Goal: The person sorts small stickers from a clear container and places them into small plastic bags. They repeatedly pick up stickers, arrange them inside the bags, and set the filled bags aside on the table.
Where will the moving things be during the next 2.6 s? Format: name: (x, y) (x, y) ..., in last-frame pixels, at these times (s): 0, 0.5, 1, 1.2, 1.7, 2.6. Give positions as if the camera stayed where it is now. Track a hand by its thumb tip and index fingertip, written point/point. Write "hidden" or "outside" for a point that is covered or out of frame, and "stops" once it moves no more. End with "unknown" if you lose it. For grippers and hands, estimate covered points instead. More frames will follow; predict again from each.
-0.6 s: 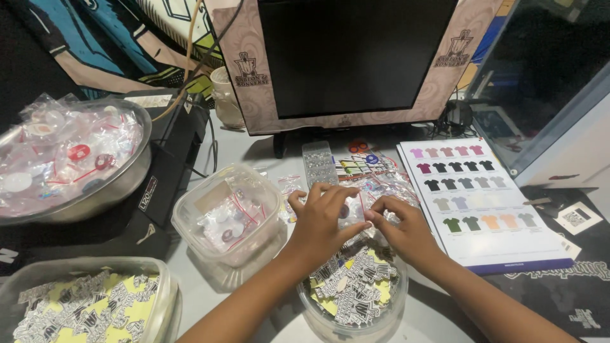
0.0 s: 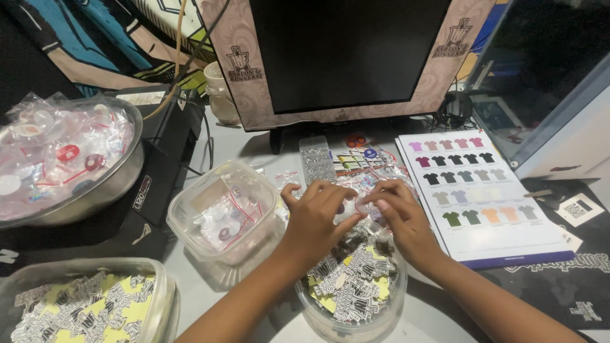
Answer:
small clear zip bag with red seal: (351, 208) (335, 204) (336, 206) (337, 205) (328, 203) (328, 255)
small black-and-white sticker: hidden hidden hidden hidden (359, 245) (363, 233)
left hand: (357, 216)/(353, 196) (350, 208)/(341, 190) (347, 209)/(341, 193) (347, 210)/(342, 193) (346, 205)/(338, 188) (345, 265)/(332, 237)
right hand: (380, 200)/(362, 203) (350, 261)/(352, 242) (353, 244)/(357, 241) (358, 232)/(354, 231) (352, 249)/(350, 243) (355, 242)/(356, 235)

